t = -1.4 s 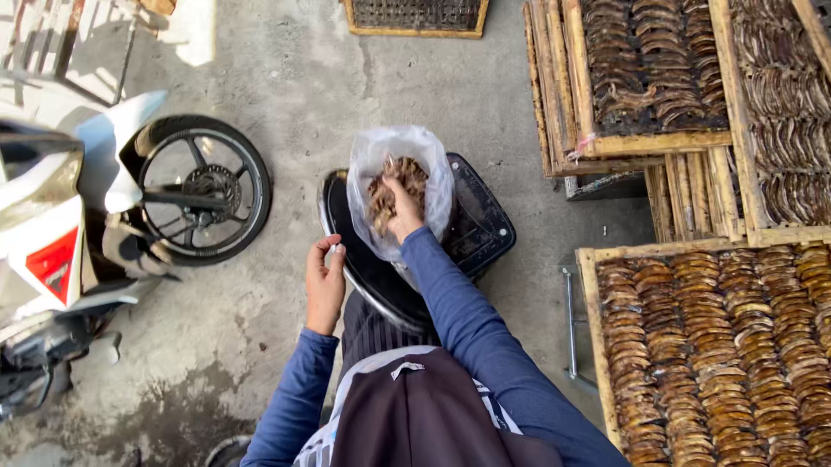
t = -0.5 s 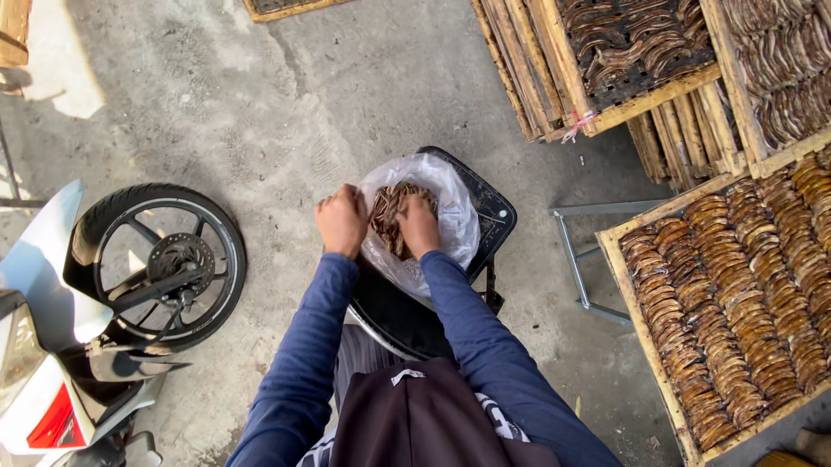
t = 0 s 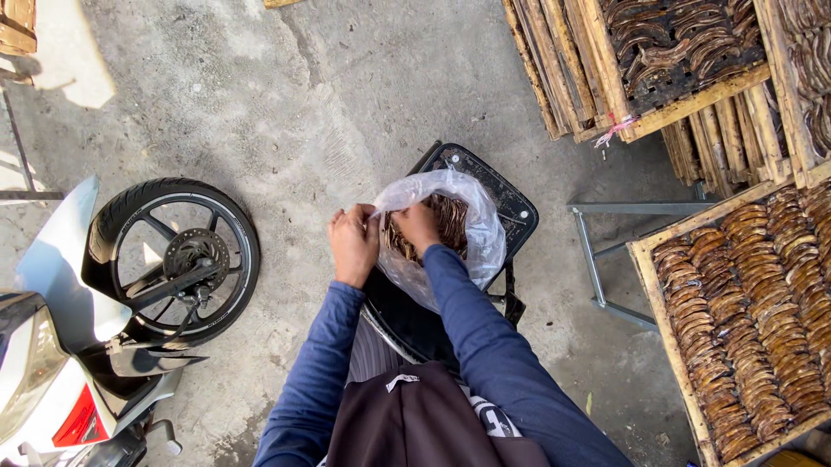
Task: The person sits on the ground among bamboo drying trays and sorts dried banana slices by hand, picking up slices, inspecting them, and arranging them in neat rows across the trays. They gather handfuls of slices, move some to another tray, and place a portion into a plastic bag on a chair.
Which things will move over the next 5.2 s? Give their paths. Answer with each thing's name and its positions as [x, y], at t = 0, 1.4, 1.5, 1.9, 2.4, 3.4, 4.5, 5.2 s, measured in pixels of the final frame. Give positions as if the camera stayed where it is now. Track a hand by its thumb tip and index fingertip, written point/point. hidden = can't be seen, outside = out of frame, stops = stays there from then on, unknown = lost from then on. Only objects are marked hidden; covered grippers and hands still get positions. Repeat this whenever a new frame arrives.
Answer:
clear plastic bag of dried banana slices: [439, 236] [417, 228] [407, 224] [412, 206] stops
left hand: [378, 210]/[375, 206] [437, 237]/[424, 233] [437, 250]/[418, 236] [547, 373]/[535, 363] [821, 466]/[771, 427] outside outside outside
right hand: [381, 206]/[388, 201] [445, 237]/[440, 223] [461, 255]/[461, 241] [673, 439]/[670, 423] outside outside outside outside

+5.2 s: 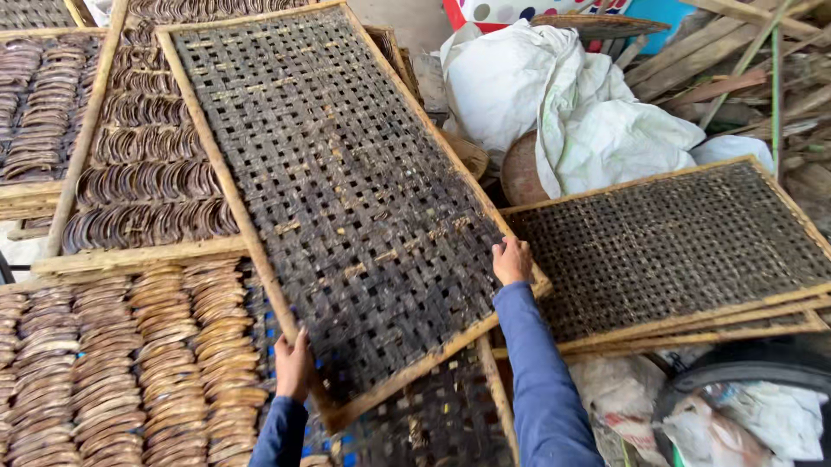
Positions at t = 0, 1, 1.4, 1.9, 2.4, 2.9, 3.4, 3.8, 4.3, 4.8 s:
empty woven bamboo tray: [344, 201] [440, 216] [621, 249] [666, 241] stops
bamboo tray of dark banana slices: [145, 145] [145, 145] [145, 145] [145, 145] [145, 145] [145, 145] [145, 145] [224, 121] [254, 106] [362, 161]
left hand: [305, 320]/[301, 321] [352, 279]/[347, 288] [576, 153]/[567, 118] [486, 257]/[482, 234] [350, 375]/[331, 361] outside outside outside [214, 395]/[211, 383] [260, 308]/[279, 311]
right hand: [490, 237]/[504, 230] [616, 326]/[611, 338] [706, 360]/[689, 363] [600, 321]/[603, 330] [584, 298]/[584, 300] [357, 256]/[353, 261] [339, 206]/[359, 217] [337, 178]/[343, 178] [434, 115]/[432, 110] [557, 209]/[556, 211]

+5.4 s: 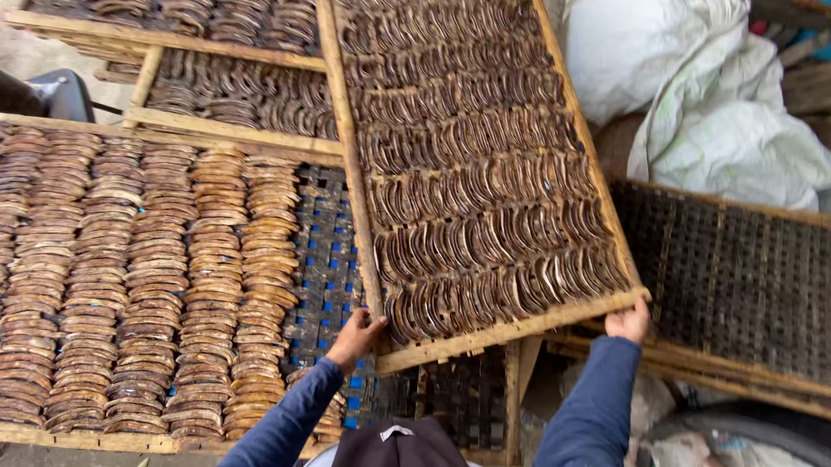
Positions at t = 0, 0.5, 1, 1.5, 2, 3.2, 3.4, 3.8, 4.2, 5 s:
bamboo tray of dark banana slices: [474, 162] [466, 211] [515, 210] [520, 220] [508, 253] stops
dried banana slice: hidden hidden hidden hidden [471, 322] [300, 366] [300, 368] [310, 370] [301, 368] [311, 363]
left hand: [385, 314]/[378, 312] [392, 322]/[385, 320] [459, 324]/[450, 320] [456, 319]/[437, 320] [351, 367]/[349, 363] [294, 376]/[301, 350] [290, 376]/[298, 355] [285, 376]/[297, 359] [285, 370]/[286, 367] [282, 381]/[280, 372]
right hand: [648, 279]/[637, 267] [579, 296]/[570, 291] [620, 270]/[619, 264] [622, 285]/[634, 281] [469, 340]/[479, 322] [299, 373]/[296, 357] [297, 377]/[294, 357] [311, 375]/[304, 360] [309, 371]/[307, 365] [421, 330]/[426, 329]

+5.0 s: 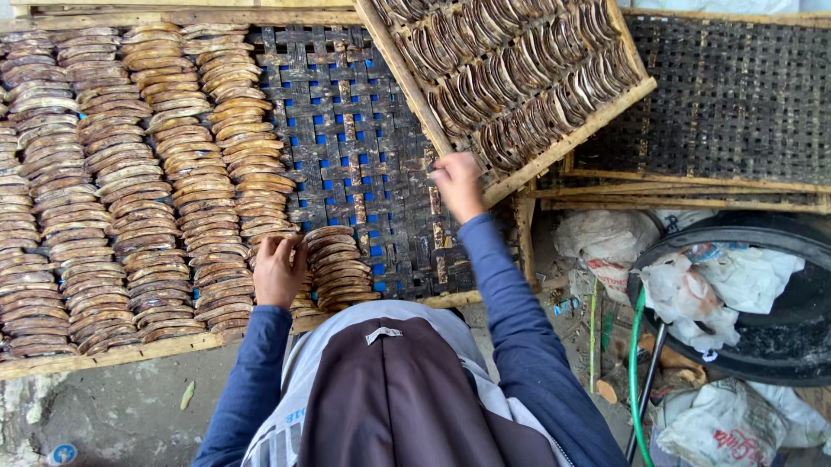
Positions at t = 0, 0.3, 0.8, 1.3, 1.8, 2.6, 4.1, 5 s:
dried banana slice: [486, 145] [486, 145] [499, 121] [318, 213] [329, 212] stops
dried banana slice: hidden hidden hidden hidden hidden hidden [520, 117] [399, 259]
left hand: [304, 246]/[299, 237] [304, 257]/[302, 249] [301, 240]/[300, 234] [292, 216]/[285, 210] [313, 219]/[307, 209] [309, 213]/[304, 209] [300, 252]/[298, 245] [350, 259]/[351, 247]
right hand: [431, 167]/[436, 164] [486, 160]/[501, 144] [495, 118]/[498, 113] [323, 208]/[317, 198] [337, 211]/[336, 199] [351, 201]/[352, 197] [504, 125]/[509, 118] [409, 258]/[407, 251]

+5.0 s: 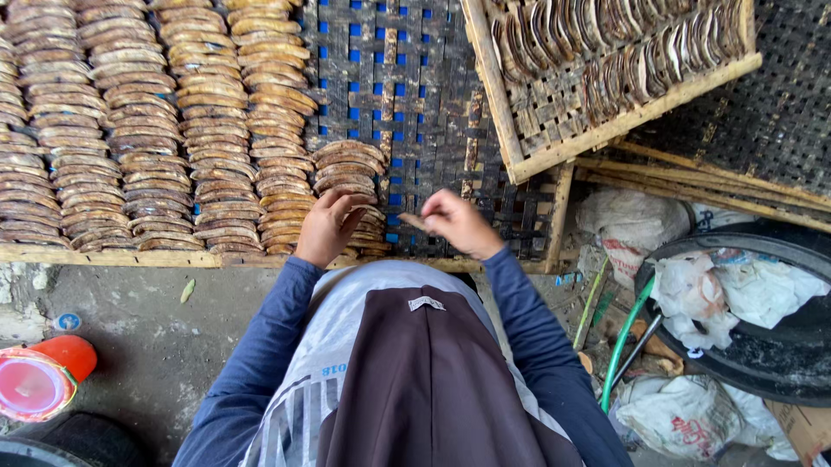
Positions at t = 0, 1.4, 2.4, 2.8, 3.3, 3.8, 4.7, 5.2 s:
dried banana slice: [415, 222] [414, 261] [407, 253] [407, 253] [407, 253] hidden hidden hidden
dried banana slice: hidden hidden [602, 76] [602, 76] [628, 73] [421, 155] [363, 146] [345, 142]
left hand: [362, 213]/[366, 199] [403, 263]/[404, 255] [377, 249]/[376, 240] [375, 243]/[374, 232] [376, 237]/[375, 226] [417, 169]/[417, 148] [335, 139]/[339, 144] [308, 148]/[325, 148]
right hand: [427, 223]/[425, 214] [432, 258]/[434, 256] [594, 98]/[582, 82] [585, 92]/[600, 88] [632, 65]/[648, 48] [436, 160]/[431, 147] [383, 137]/[380, 132] [368, 142]/[367, 132]

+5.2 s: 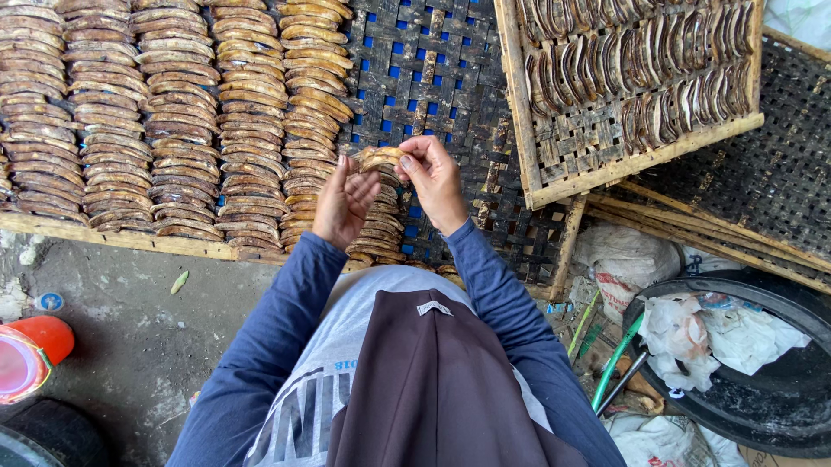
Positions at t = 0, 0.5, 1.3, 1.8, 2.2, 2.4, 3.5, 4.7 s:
dried banana slice: [380, 156] [369, 144] [378, 138] stops
dried banana slice: hidden hidden [538, 83] [538, 83] [538, 83] [556, 61] [379, 125] [384, 119]
left hand: [342, 157]/[356, 158] [349, 137]/[346, 131] [338, 148]/[333, 136] [343, 196]/[343, 188] [356, 194]/[356, 186] [360, 185]/[359, 178] [368, 120]/[358, 115] [370, 114]/[365, 109]
right hand: [402, 158]/[402, 148] [381, 140]/[382, 132] [455, 148]/[459, 145] [542, 105]/[567, 86] [571, 95]/[563, 79] [574, 72]/[576, 62] [391, 125]/[397, 112] [402, 119]/[406, 113]

